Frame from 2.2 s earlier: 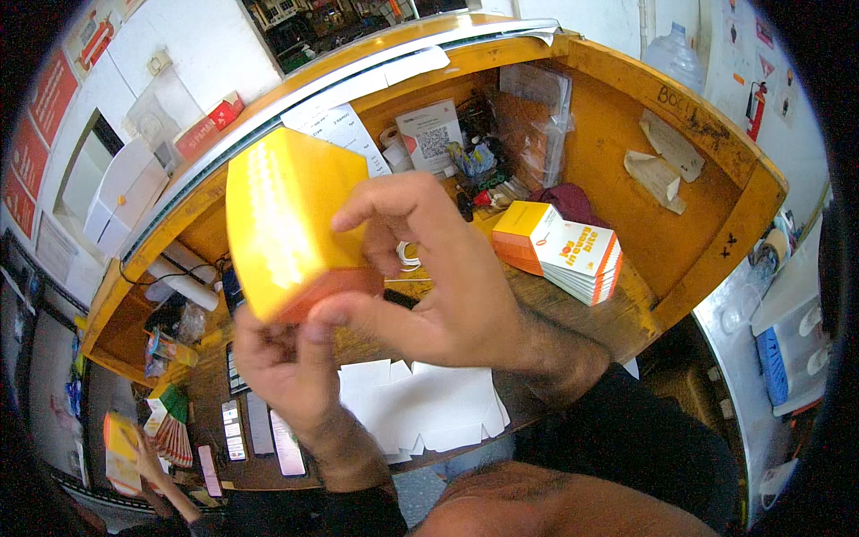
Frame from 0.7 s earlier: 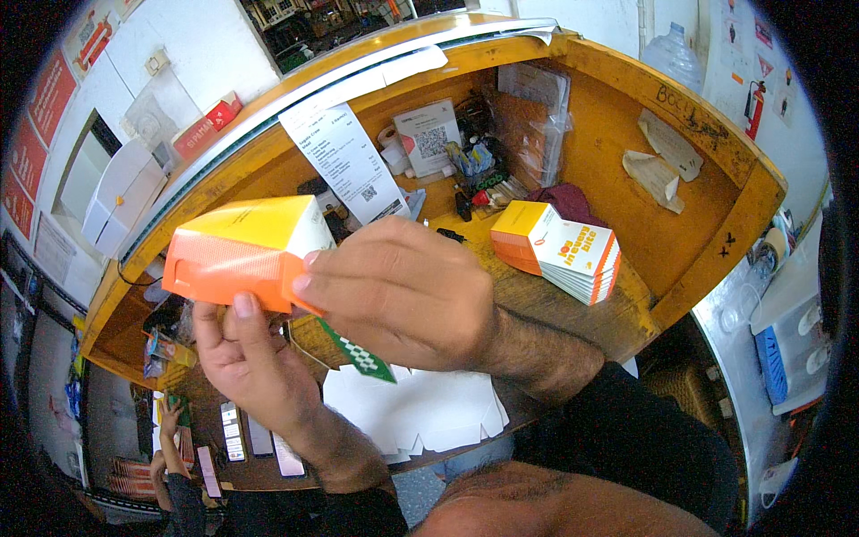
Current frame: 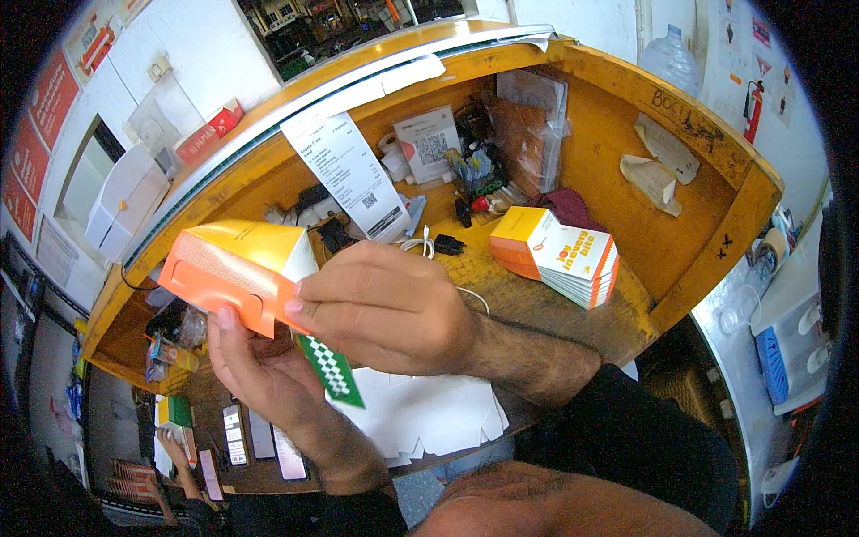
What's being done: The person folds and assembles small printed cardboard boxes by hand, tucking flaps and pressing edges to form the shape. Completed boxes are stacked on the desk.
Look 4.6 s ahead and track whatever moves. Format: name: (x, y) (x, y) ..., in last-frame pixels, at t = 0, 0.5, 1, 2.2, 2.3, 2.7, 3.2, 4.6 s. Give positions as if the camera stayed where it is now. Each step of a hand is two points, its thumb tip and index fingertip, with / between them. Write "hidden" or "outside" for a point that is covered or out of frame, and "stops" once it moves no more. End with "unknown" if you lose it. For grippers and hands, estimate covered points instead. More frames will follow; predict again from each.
yellow, orange and white printed cardboard box: (248, 275) (249, 269) (264, 273) (275, 277) (271, 274) (271, 266) (271, 272) (261, 272)
left hand: (213, 315)/(231, 284) (212, 312)/(226, 275) (290, 297)/(286, 288) (306, 290)/(300, 281) (301, 289)/(297, 280) (311, 283)/(302, 274) (305, 294)/(301, 280) (301, 345)/(266, 282)
right hand: (320, 333)/(303, 307) (334, 347)/(314, 333) (318, 333)/(317, 313) (327, 284)/(327, 269) (327, 280)/(330, 268) (326, 274)/(330, 267) (327, 280)/(329, 273) (315, 311)/(327, 251)

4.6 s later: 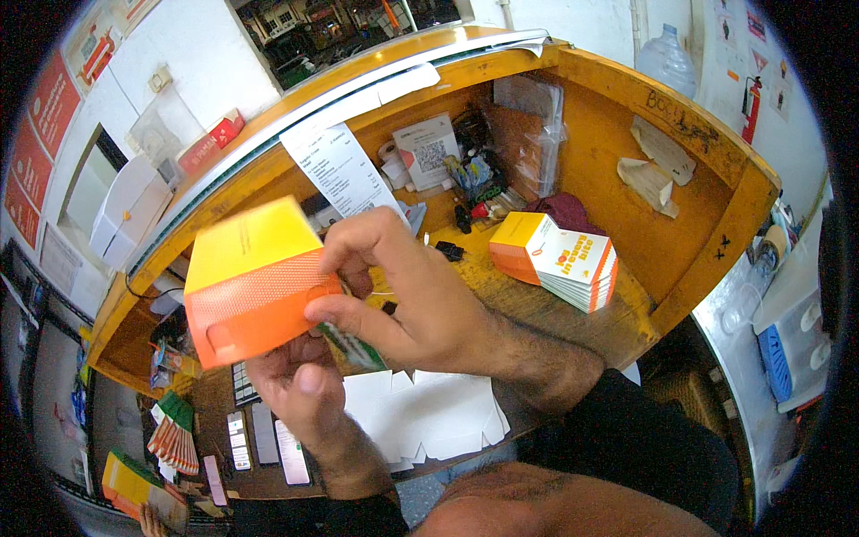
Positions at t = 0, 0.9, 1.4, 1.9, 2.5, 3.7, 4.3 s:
yellow, orange and white printed cardboard box: (262, 282) (220, 292) (293, 225) (304, 238) (341, 302) (363, 376) (241, 295)
left hand: (302, 352)/(268, 291) (216, 353)/(211, 311) (243, 356)/(211, 305) (242, 296)/(252, 272) (287, 294)/(279, 276) (299, 343)/(295, 323) (257, 287)/(268, 259)
right hand: (315, 320)/(325, 261) (301, 368)/(286, 276) (345, 225)/(342, 231) (322, 261)/(330, 277) (337, 325)/(305, 237) (396, 244)/(321, 278) (323, 351)/(285, 239)

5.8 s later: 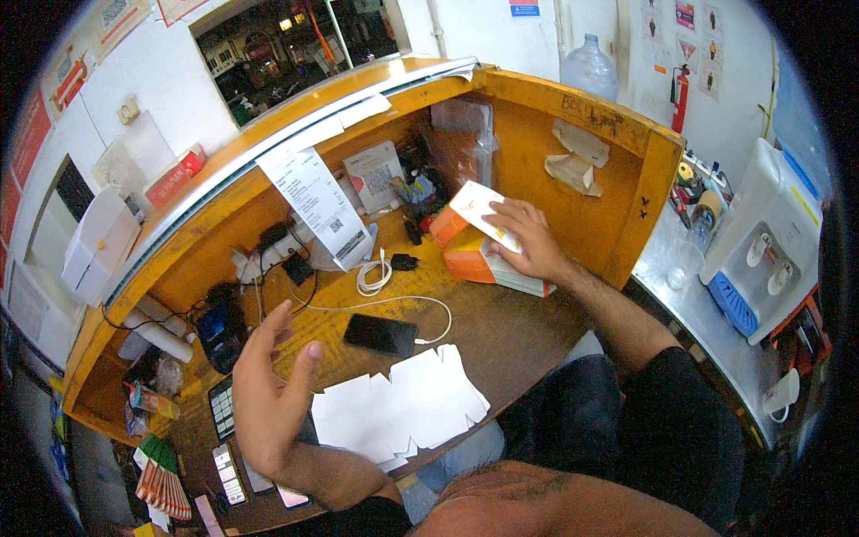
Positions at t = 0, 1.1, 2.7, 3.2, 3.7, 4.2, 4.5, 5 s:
yellow, orange and white printed cardboard box: (476, 219) (487, 252) (491, 259) (491, 254) (494, 256) (493, 256) (491, 254) (490, 244)
left hand: (313, 351)/(284, 309) (310, 352)/(287, 311) (281, 347)/(266, 314) (276, 343)/(264, 309) (281, 342)/(270, 307) (284, 344)/(272, 309) (290, 348)/(276, 314) (337, 370)/(320, 317)
right hand: (495, 251)/(484, 219) (497, 291)/(499, 261) (504, 288)/(521, 241) (503, 291)/(511, 242) (513, 291)/(518, 238) (509, 291)/(517, 240) (509, 276)/(514, 235) (541, 246)/(532, 229)

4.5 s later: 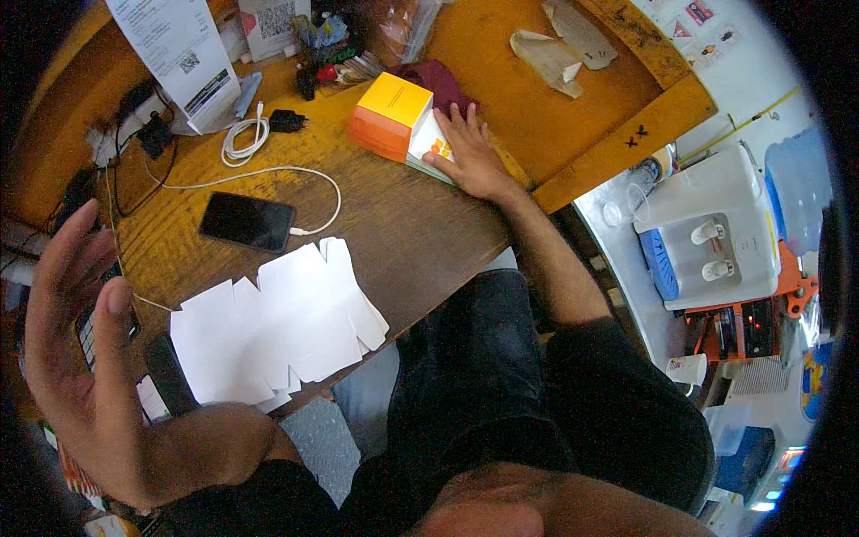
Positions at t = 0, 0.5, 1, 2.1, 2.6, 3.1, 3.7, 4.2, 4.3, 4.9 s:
yellow, orange and white printed cardboard box: (409, 124) (414, 109) (413, 100) (413, 119) (409, 118) (425, 110) stops
printed cardboard box blank with white inside: (275, 325) (275, 325) (275, 325) (275, 325) (275, 325) (275, 325) (266, 333) (265, 332) (271, 326) (107, 332)
left hand: (103, 284)/(84, 224) (155, 347)/(108, 241) unknown
right hand: (425, 154)/(442, 108) (478, 129)/(469, 107) (488, 136)/(493, 103) (405, 144)/(408, 98) (403, 113)/(401, 80) (329, 244)/(318, 196) (319, 305)/(310, 247) (303, 274)/(291, 242) (300, 264)/(287, 222) (211, 145)/(163, 106)

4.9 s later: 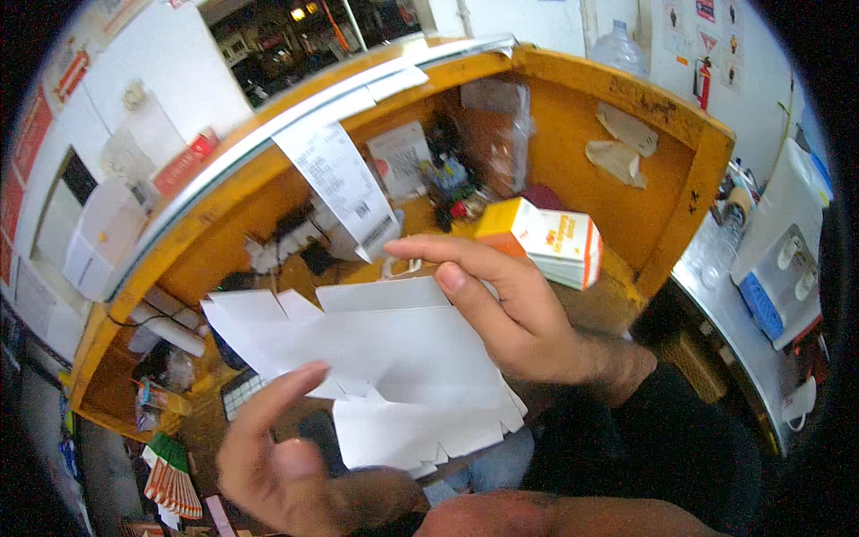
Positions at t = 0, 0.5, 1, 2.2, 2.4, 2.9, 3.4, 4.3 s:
printed cardboard box blank with white inside: (376, 356) (333, 268) (382, 246) (300, 279) (299, 292) (295, 290) (294, 291) (295, 303)
left hand: (291, 448)/(276, 367) (364, 354)/(310, 311) (410, 351)/(409, 297) (356, 295)/(350, 295) (354, 298)/(337, 280) (355, 299)/(336, 275) (350, 303)/(323, 268) (326, 328)/(293, 291)
right hand: (439, 277)/(395, 252) (446, 345)/(317, 276) (399, 278)/(362, 233) (392, 276)/(382, 250) (393, 282)/(386, 263) (394, 280)/(388, 264) (392, 278)/(383, 258) (385, 318)/(377, 296)

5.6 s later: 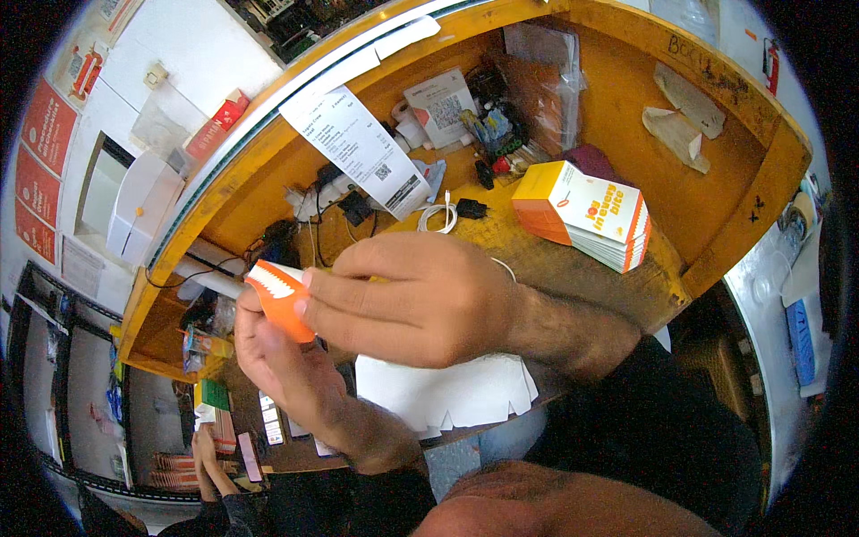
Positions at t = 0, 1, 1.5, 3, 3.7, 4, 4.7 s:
printed cardboard box blank with white inside: (282, 298) (281, 249) (301, 254) (278, 284) (276, 316) (279, 331) (274, 349)
left hand: (263, 324)/(272, 283) (289, 273)/(274, 274) (284, 274)/(280, 263) (308, 312)/(290, 289) (316, 320)/(288, 291) (311, 330)/(285, 307) (309, 367)/(271, 326)
right hand: (351, 327)/(319, 307) (332, 287)/(328, 268) (343, 247)/(342, 239) (342, 292)/(328, 277) (342, 331)/(323, 312) (354, 346)/(321, 328) (338, 367)/(326, 343)

